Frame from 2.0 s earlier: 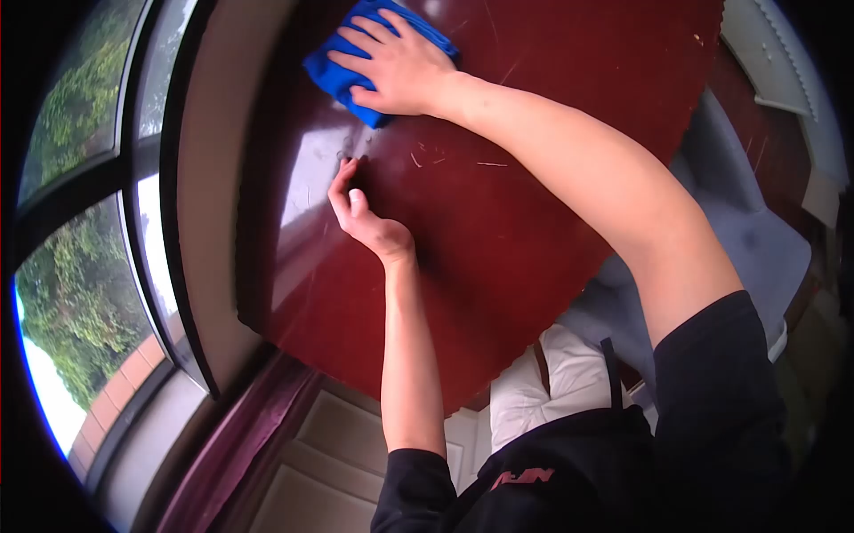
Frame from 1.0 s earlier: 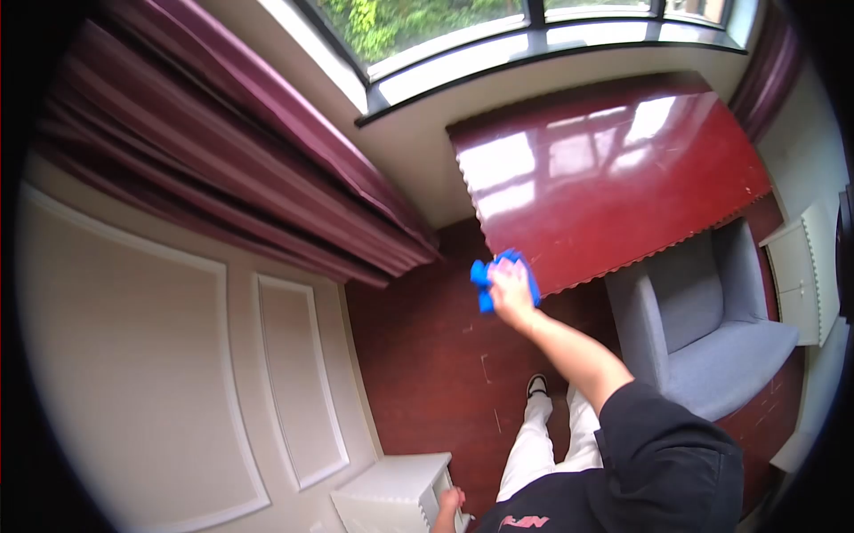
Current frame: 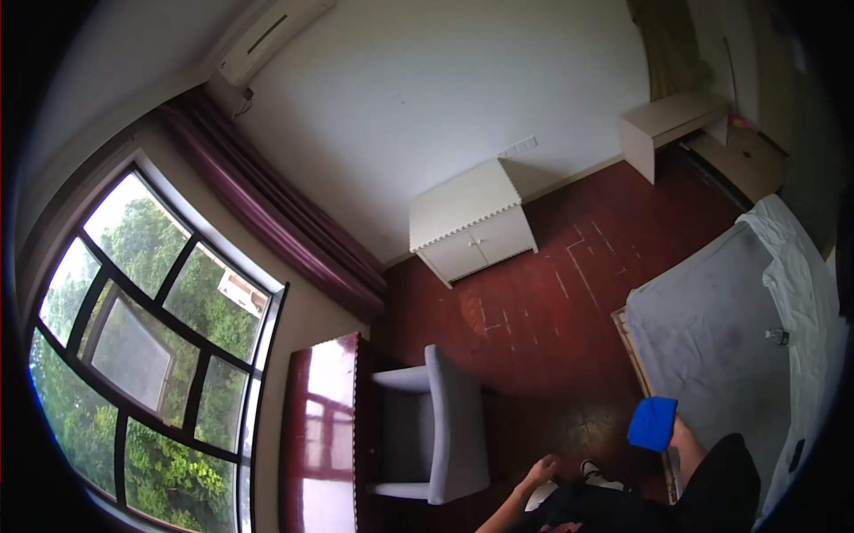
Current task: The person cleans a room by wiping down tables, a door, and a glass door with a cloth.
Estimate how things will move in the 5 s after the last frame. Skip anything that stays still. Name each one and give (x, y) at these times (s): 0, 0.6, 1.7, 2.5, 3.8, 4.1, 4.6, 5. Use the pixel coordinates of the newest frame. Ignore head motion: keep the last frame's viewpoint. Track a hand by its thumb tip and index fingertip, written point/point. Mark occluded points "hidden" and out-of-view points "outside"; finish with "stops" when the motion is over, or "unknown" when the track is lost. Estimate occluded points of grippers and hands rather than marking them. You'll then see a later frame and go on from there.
blue cleaning cloth: (653, 424) (639, 350) (531, 175) (487, 174) (489, 161) (492, 166) (484, 209) (476, 190)
left hand: (557, 461)/(558, 462) (498, 398)/(495, 403) (492, 269)/(496, 270) (447, 214)/(451, 215) (479, 190)/(475, 187) (479, 189)/(475, 185) (464, 192)/(462, 189) (447, 214)/(445, 209)
right hand: (657, 403)/(652, 412) (641, 384)/(641, 386) (539, 163)/(529, 169) (492, 177)/(494, 172) (487, 165)/(484, 161) (489, 171)/(487, 166) (479, 215)/(477, 210) (472, 196)/(470, 189)

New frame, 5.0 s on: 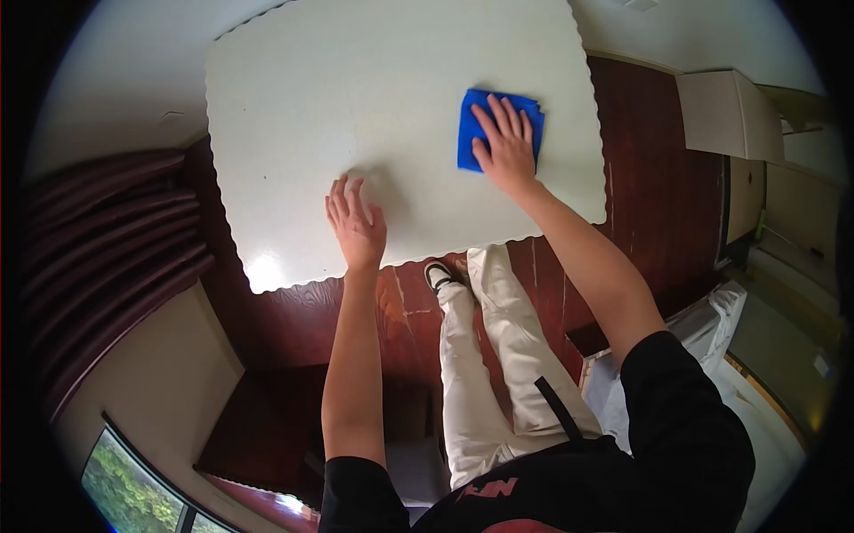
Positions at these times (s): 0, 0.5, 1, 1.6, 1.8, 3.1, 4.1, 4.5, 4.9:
blue cleaning cloth: (500, 131) (484, 87) outside (464, 17) (420, 74) (341, 3) (254, 41) (361, 70) (223, 134)
left hand: (367, 205)/(358, 178) (380, 145)/(363, 123) (379, 153)/(360, 130) (374, 154)/(355, 131) (356, 151)/(346, 137) (273, 184)/(251, 172) (270, 189)/(248, 177) (268, 184)/(245, 177) (229, 251)/(215, 239)
right hand: (476, 140)/(475, 107) (475, 111)/(454, 80) outside (441, 17)/outside (401, 85)/(398, 54) (329, 12)/outside (250, 55)/(235, 43) (345, 75)/(348, 47) (211, 143)/(208, 119)

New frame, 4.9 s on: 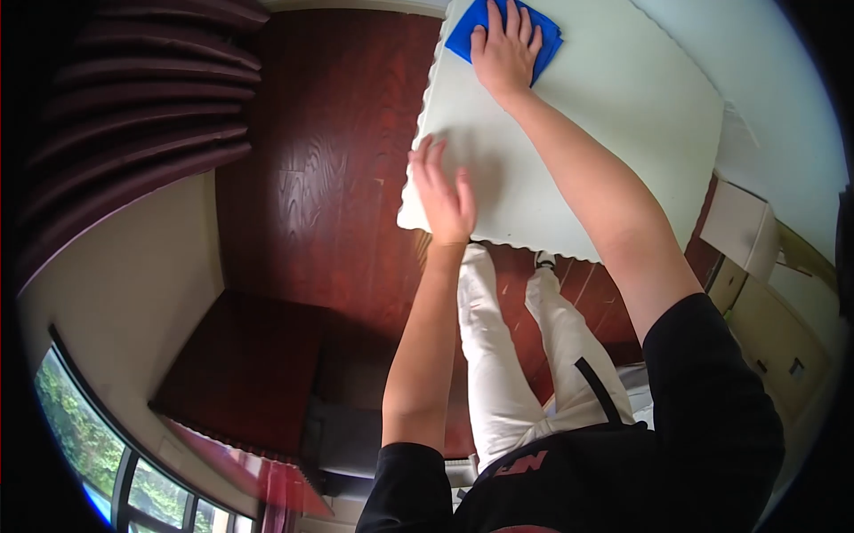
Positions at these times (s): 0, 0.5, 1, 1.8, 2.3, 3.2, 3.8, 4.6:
blue cleaning cloth: (504, 35) (534, 169) (571, 211) (572, 221) (648, 188) (537, 204) (654, 321) (684, 408)
left hand: (465, 169)/(440, 141) (436, 178)/(414, 156) (395, 172)/(413, 154) (441, 189)/(413, 169) (455, 184)/(412, 171) (475, 228)/(446, 205) (608, 324)/(603, 321) (706, 325)/(703, 328)
right hand: (479, 27)/(493, 2) (513, 186)/(510, 151) (547, 211)/(569, 185) (553, 231)/(557, 203) (636, 175)/(653, 160) (513, 231)/(511, 201) (667, 319)/(663, 315) (679, 424)/(688, 411)

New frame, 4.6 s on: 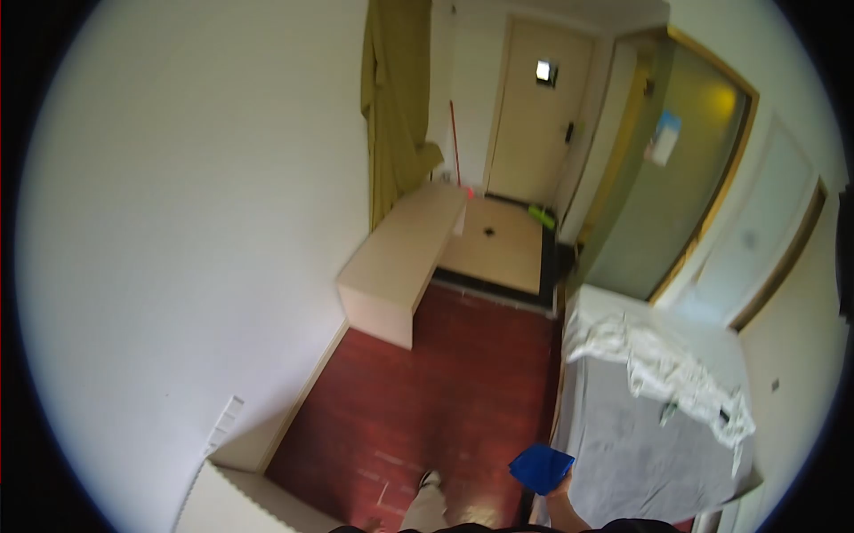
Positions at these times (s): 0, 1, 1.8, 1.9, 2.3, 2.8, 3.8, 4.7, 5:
blue cleaning cloth: (540, 469) (576, 317) (446, 231) (412, 232) (385, 270) (393, 292) (400, 285) (360, 275) (368, 268)
left hand: (377, 504)/(382, 507) (437, 380)/(442, 386) (422, 271)/(425, 272) (421, 297)/(424, 298) (447, 327)/(451, 327) (404, 320)/(406, 320) (385, 299)/(383, 306) (383, 293)/(382, 301) (389, 288)/(379, 296)
right hand: (575, 462)/(554, 452) (585, 303)/(571, 306) (445, 219)/(439, 227) (413, 230)/(407, 231) (401, 273)/(390, 270) (396, 301)/(385, 301) (405, 293)/(393, 294) (365, 280)/(354, 280) (369, 275)/(358, 271)

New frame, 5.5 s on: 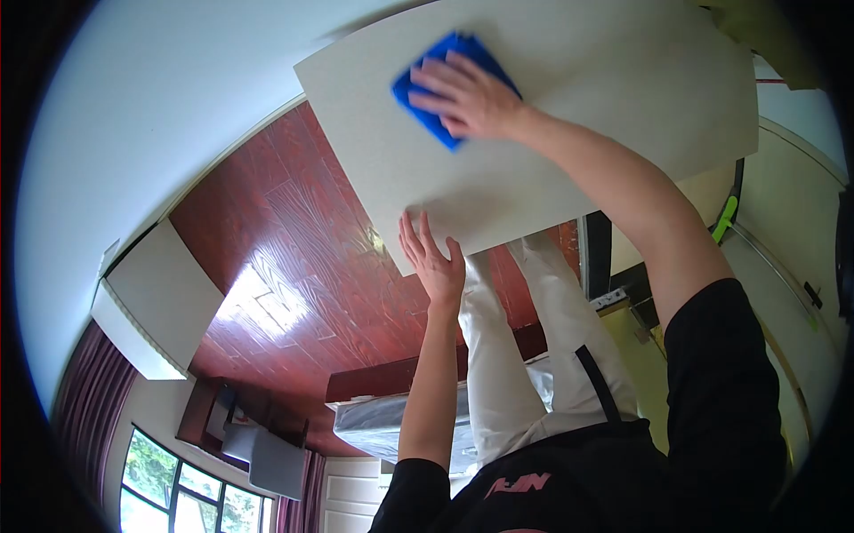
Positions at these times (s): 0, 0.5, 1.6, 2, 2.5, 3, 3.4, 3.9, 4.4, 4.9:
blue cleaning cloth: (455, 89) (509, 186) (510, 160) (575, 101) (540, 109) (607, 156) (611, 17) (666, 165) (688, 161) (700, 158)
left hand: (448, 238)/(424, 210) (462, 227)/(437, 199) (458, 231)/(436, 203) (472, 233)/(452, 205) (528, 196)/(502, 167) (562, 184)/(538, 161) (613, 198)/(599, 173) (650, 213)/(642, 197) (666, 204)/(659, 190) (695, 181)/(685, 167)
right hand: (443, 119)/(414, 96) (524, 219)/(493, 216) (497, 183)/(482, 152) (549, 133)/(540, 102) (555, 137)/(521, 126) (623, 179)/(600, 181) (601, 35)/(590, 7) (668, 186)/(654, 173) (683, 184)/(675, 166) (701, 181)/(693, 166)

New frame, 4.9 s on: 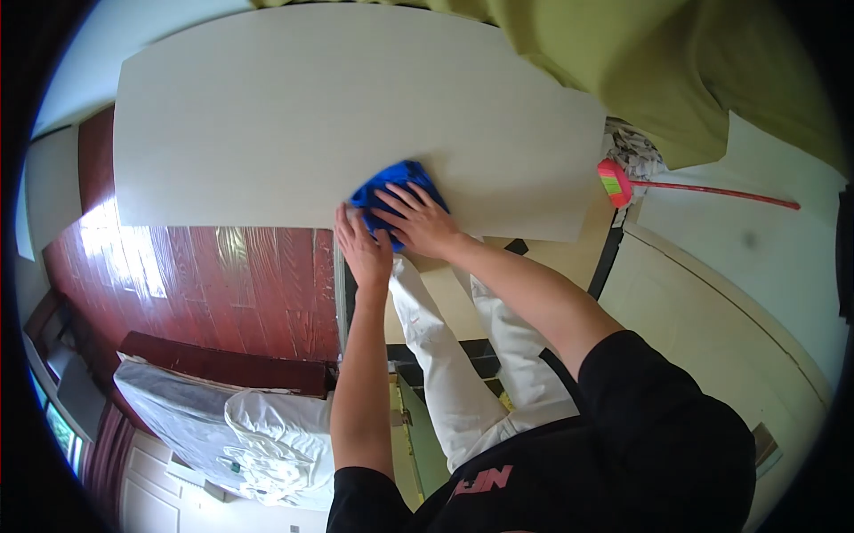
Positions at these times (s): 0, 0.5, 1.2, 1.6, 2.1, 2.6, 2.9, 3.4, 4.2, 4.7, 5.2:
blue cleaning cloth: (398, 203) (572, 158) (525, 84) (328, 123) (322, 74) (558, 78) (575, 138) (563, 187) (260, 154) (344, 199) (533, 395)
left hand: (376, 229)/(358, 206) (470, 214)/(467, 189) (404, 210)/(396, 182) (287, 205)/(269, 177) (307, 208)/(300, 176) (407, 206)/(413, 170) (463, 215)/(479, 183) (450, 214)/(451, 181) (311, 247)/(291, 217) (276, 302)/(274, 292) (401, 317)/(400, 309)
right hand: (393, 233)/(374, 209) (560, 171)/(558, 145) (510, 92)/(517, 62) (319, 148)/(298, 120) (304, 99)/(291, 77) (542, 72)/(552, 55) (557, 135)/(567, 116) (548, 199)/(551, 174) (252, 192)/(237, 155) (341, 228)/(318, 216) (543, 379)/(539, 380)

